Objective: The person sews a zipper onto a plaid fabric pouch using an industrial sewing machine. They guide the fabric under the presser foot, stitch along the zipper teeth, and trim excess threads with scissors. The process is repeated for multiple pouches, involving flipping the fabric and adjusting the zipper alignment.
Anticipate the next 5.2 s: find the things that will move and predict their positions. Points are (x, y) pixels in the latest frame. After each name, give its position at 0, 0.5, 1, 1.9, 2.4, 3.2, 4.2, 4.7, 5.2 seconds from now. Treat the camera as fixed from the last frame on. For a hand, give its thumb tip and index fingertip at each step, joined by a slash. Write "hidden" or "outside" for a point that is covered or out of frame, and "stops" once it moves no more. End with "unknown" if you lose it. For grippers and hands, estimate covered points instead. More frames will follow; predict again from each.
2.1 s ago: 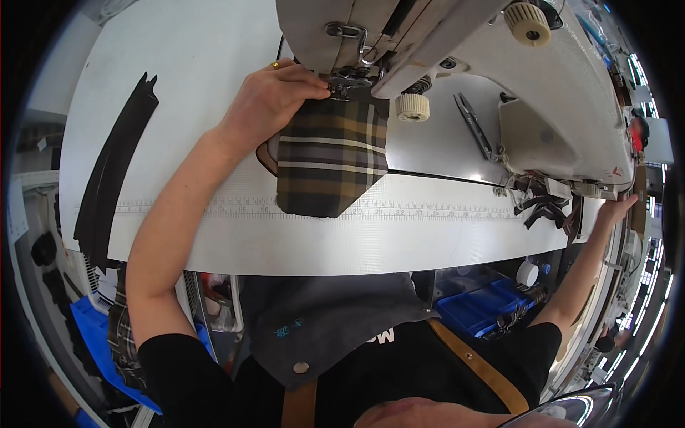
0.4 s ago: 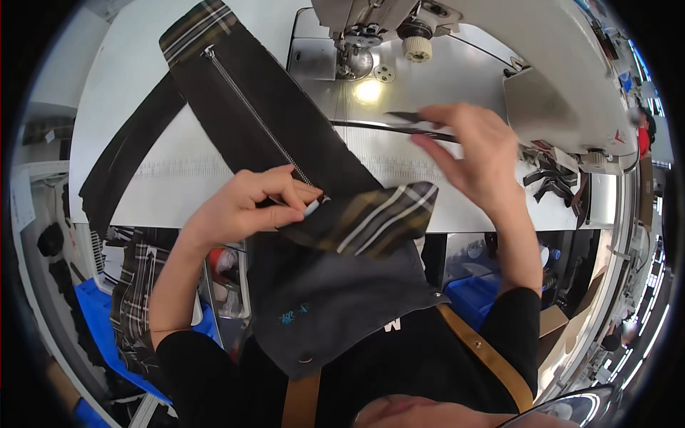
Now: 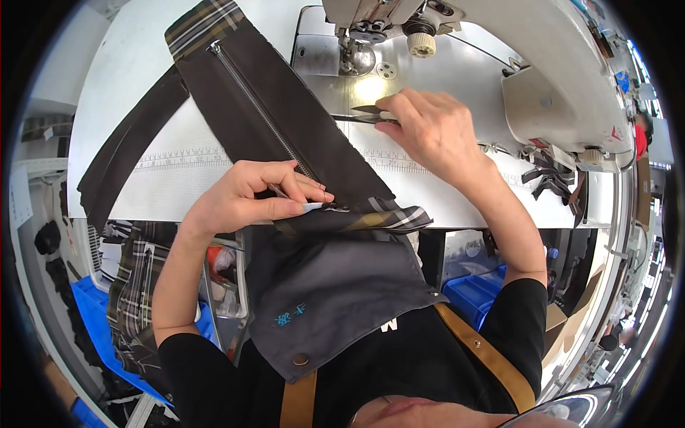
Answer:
plaid fabric panel with dark lining and zipper: (278, 128) (274, 126) (144, 207) hidden hidden hidden hidden hidden hidden
metal thread snips: (383, 114) (469, 91) stops
plaid fabric panel with slit opening: hidden hidden hidden (152, 259) (107, 269) (292, 130) (352, 135) (352, 132) (345, 144)
left hand: (299, 209)/(296, 211) (181, 123)/(199, 105) (113, 203)/(122, 226) (166, 221)/(162, 215) (83, 271)/(84, 268) unknown
right hand: (382, 124)/(395, 113) (348, 200)/(325, 150) (431, 128)/(421, 98) (474, 97)/(473, 80) (467, 104)/(471, 81) (342, 40)/(359, 22) (397, 105)/(394, 92) (394, 74)/(399, 67) (410, 101)/(412, 92)

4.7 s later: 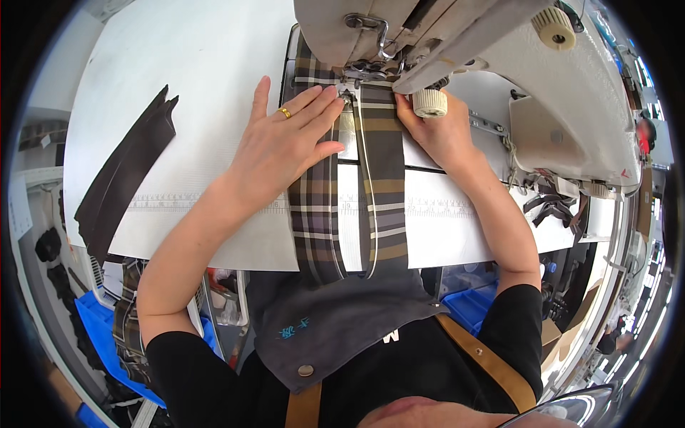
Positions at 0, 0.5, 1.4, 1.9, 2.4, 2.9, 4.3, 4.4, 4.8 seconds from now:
dark zipper with metal teeth: hidden hidden (476, 237) (443, 206) (437, 254) (386, 218) (357, 184) stops
left hand: (335, 147)/(340, 102) (321, 136)/(331, 100) (423, 235)/(444, 202) (422, 228)/(423, 241) (374, 318)/(366, 313) (330, 271)/(333, 260) (329, 122)/(338, 108) stops
right hand: (397, 101)/(403, 94) (413, 134)/(416, 123) (498, 240)/(504, 231) (464, 192)/(462, 178) (487, 186)/(489, 175) (399, 176)/(380, 155) (368, 129)/(360, 113) stops

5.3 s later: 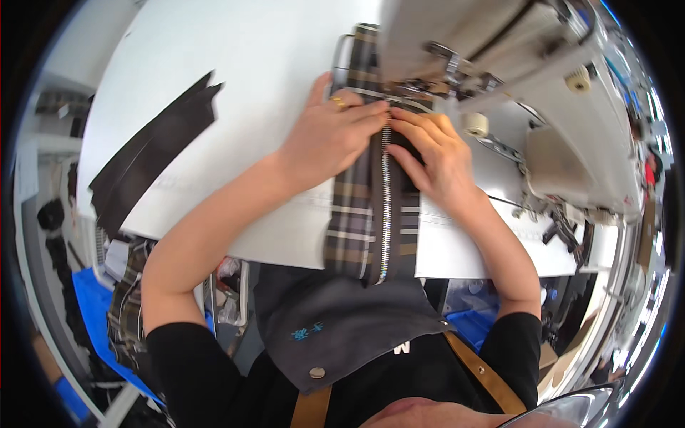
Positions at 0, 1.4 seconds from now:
left hand: (364, 132)/(380, 118) (245, 179)/(288, 159)

